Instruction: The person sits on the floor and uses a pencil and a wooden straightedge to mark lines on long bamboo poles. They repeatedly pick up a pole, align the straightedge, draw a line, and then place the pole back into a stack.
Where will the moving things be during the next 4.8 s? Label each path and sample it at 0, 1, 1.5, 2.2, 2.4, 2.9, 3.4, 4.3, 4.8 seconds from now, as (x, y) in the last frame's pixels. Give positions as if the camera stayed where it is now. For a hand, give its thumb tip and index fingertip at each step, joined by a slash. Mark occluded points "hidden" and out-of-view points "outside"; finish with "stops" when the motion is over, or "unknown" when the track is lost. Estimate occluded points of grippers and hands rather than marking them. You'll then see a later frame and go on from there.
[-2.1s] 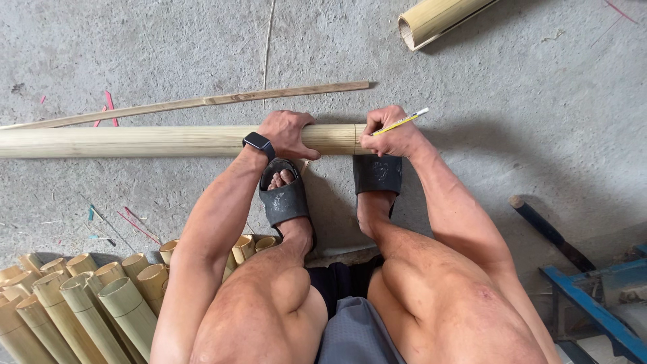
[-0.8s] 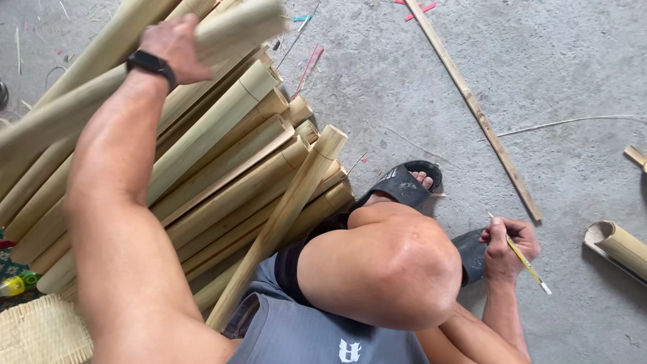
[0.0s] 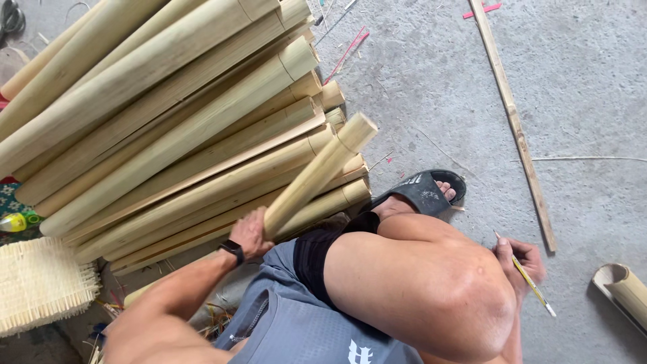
yellow pencil: (526, 275) (595, 303) (612, 324) (526, 279) (567, 304) (552, 290) (497, 207) (544, 298) (546, 300)
wooden straightedge: (508, 106) (508, 106) (508, 106) (508, 106) (508, 106) (508, 106) (491, 74) (493, 213) (495, 224)
split bamboo pole: (624, 293) (624, 293) outside (596, 299) (595, 297) (563, 270) (497, 257) (502, 229) (501, 239)
left hand: (272, 242)/(265, 209) (358, 101)/(374, 64) (573, 264)/(597, 256) (518, 243)/(505, 223) (495, 239)/(479, 215) (462, 212)/(494, 188) (442, 165)/(489, 152) (424, 26)/(407, 1) (421, 27)/(414, 2)
right hand: (505, 239)/(505, 246) (584, 284)/(580, 277) (611, 302)/(579, 309) (524, 283)/(508, 281) (569, 293)/(551, 285) (558, 281)/(538, 292) (496, 221)/(507, 217) (534, 304)/(543, 296) (538, 307)/(546, 299)

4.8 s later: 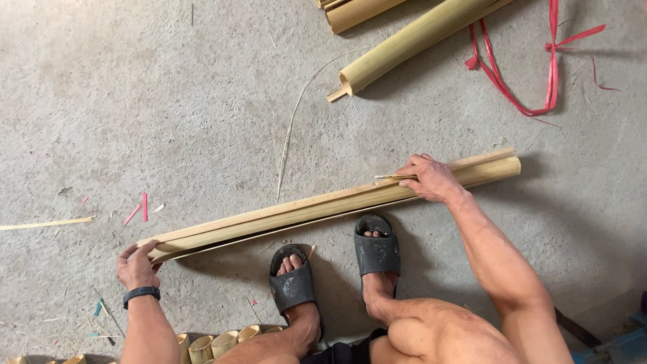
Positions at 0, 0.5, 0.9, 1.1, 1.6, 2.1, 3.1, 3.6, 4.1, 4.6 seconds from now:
yellow pencil: (395, 177) (388, 182) (385, 182) (381, 181) (407, 156) (382, 189) (388, 190) (383, 194) (381, 192) (377, 192)
wooden straightedge: (332, 197) (330, 198) (335, 194) (329, 192) (225, 200) (209, 206) (229, 171) (241, 157) stops
split bamboo pole: (334, 206) (331, 208) (326, 209) (319, 207) (219, 212) (206, 221) (211, 208) (211, 223) stops
left hand: (153, 241)/(136, 242) (152, 243)/(132, 247) (337, 224)/(327, 188) (334, 209)/(335, 190) (228, 225)/(231, 197) (209, 236)/(213, 207) (303, 229)/(297, 199) (311, 232)/(308, 206) stops
right hand: (400, 186)/(396, 176) (389, 189)/(391, 182) (386, 189)/(386, 182) (383, 186)/(384, 180) (392, 153)/(379, 169) (356, 203)/(362, 202) (356, 190)/(363, 192) (354, 200)/(361, 200) (355, 201)/(363, 201) (354, 206)/(360, 205)

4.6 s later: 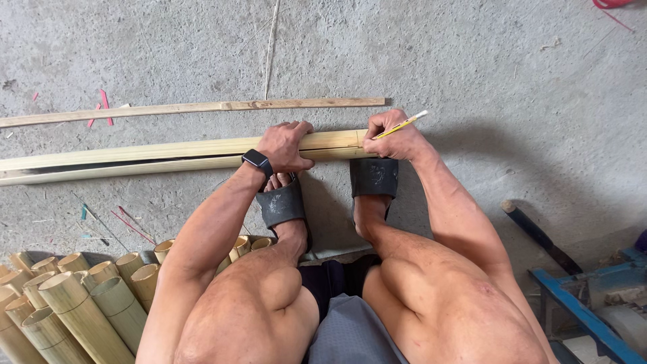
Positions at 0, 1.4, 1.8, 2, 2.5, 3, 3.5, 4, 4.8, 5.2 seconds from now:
yellow pencil: (395, 127) (400, 133) (399, 132) (401, 129) (402, 129) (402, 129) (402, 131) (399, 134) (400, 137) (387, 150)
split bamboo pole: (187, 156) (188, 151) (192, 146) (192, 146) (193, 144) (194, 143) (195, 140) (196, 133) (61, 235) outside
left hand: (308, 162)/(307, 133) (309, 161)/(301, 135) (308, 160)/(303, 130) (310, 162)/(304, 125) (311, 164)/(303, 126) (309, 158)/(302, 128) (310, 157)/(303, 125) (310, 154)/(305, 125) (173, 188)/(156, 154) (86, 324)/(28, 338)
right hand: (363, 142)/(372, 142) (367, 143)/(375, 145) (366, 144)/(375, 144) (366, 136)/(375, 138) (367, 137)/(374, 137) (365, 140)/(374, 140) (366, 139)/(373, 141) (364, 143)/(371, 144) (359, 117)/(366, 119) (348, 140)/(357, 144)

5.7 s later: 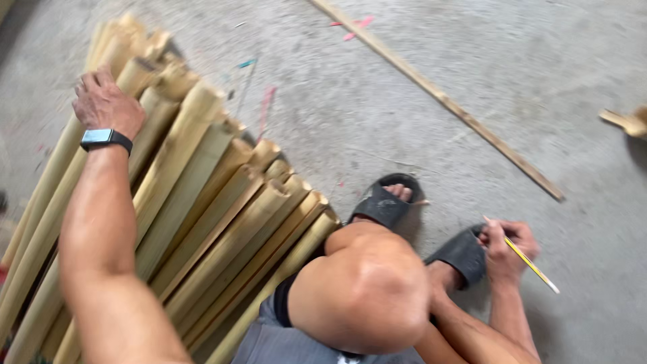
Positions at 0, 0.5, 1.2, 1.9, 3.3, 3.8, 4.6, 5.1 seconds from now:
yellow pencil: (523, 256) (513, 271) (571, 311) (511, 178) (578, 252) (541, 227) (541, 225) (566, 231)
wooden straightedge: (430, 88) (430, 88) (430, 88) (442, 93) (509, 206) (510, 209) (558, 221) (481, 164)
bamboo pole: (639, 121) (639, 121) outside (481, 207) (517, 208) (517, 211) (518, 211) (467, 168)
left hand: (132, 100)/(106, 72) (563, 119)/(603, 82) (504, 210)/(502, 202) (327, 111)/(328, 77) (353, 49)/(345, 30) (360, 48)/(343, 37) (460, 191)/(490, 161) (443, 151)/(473, 143)
right hand: (494, 220)/(494, 226) (494, 232)/(492, 234) (571, 272)/(563, 272) (525, 186)/(541, 174) (558, 262)/(577, 256) (535, 234)/(547, 228) (537, 231)/(547, 226) (560, 233)/(569, 230)

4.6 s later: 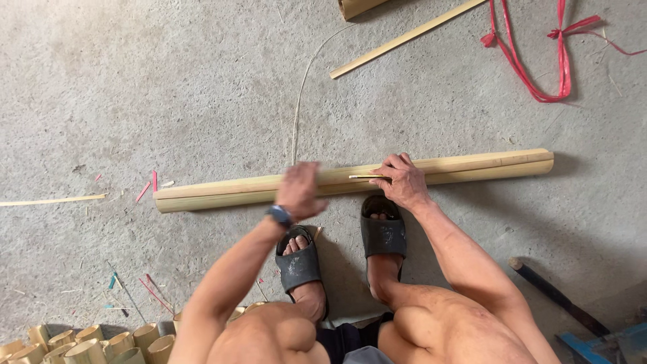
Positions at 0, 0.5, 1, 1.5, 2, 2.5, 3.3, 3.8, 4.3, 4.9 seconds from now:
yellow pencil: (370, 177) (385, 165) (393, 177) (388, 194) (387, 196) (384, 197) (381, 191) stops
wooden straightedge: (354, 176) (306, 178) (198, 215) (201, 218) (202, 218) (214, 192) stops
bamboo pole: (354, 181) (308, 185) (198, 221) (200, 224) (201, 223) (204, 216) stops
left hand: (318, 202)/(313, 168) (283, 190)/(295, 167) (182, 238)/(183, 207) (181, 240)/(185, 210) (192, 242)/(187, 206) (317, 223)/(313, 193) stops
right hand: (372, 183)/(373, 174) (383, 170)/(386, 162) (365, 185)/(366, 188) (360, 201)/(367, 201) (357, 200)/(364, 200) (354, 198)/(358, 197) (353, 196)/(360, 197) (353, 195)/(360, 196) (354, 197)/(360, 197) (356, 202)/(363, 203)

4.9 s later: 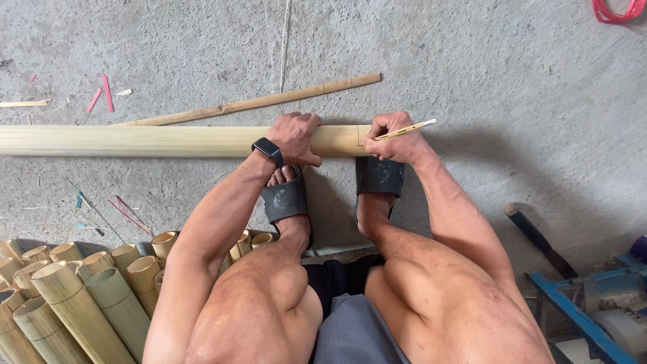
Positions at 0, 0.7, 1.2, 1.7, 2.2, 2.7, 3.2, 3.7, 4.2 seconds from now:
yellow pencil: (400, 131) (405, 131) (405, 133) (404, 132) (405, 131) (407, 143) (391, 153) (376, 159) (415, 100)
bamboo pole: (187, 142) (187, 134) (187, 131) (187, 125) (187, 117) (169, 110) (10, 257) outside hidden
left hand: (317, 159)/(316, 124) (320, 161)/(316, 121) (321, 159)/(321, 114) (319, 154)/(318, 115) (321, 152)/(323, 109) (309, 136)/(315, 111) (135, 186)/(120, 157) (68, 349)/(7, 359) unknown
right hand: (368, 142)/(376, 143) (367, 135)/(375, 137) (368, 134)/(375, 136) (366, 133)/(374, 136) (367, 133)/(375, 136) (371, 125)/(376, 130) (352, 135)/(358, 137) (338, 151)/(345, 152) (394, 83)/(384, 92)

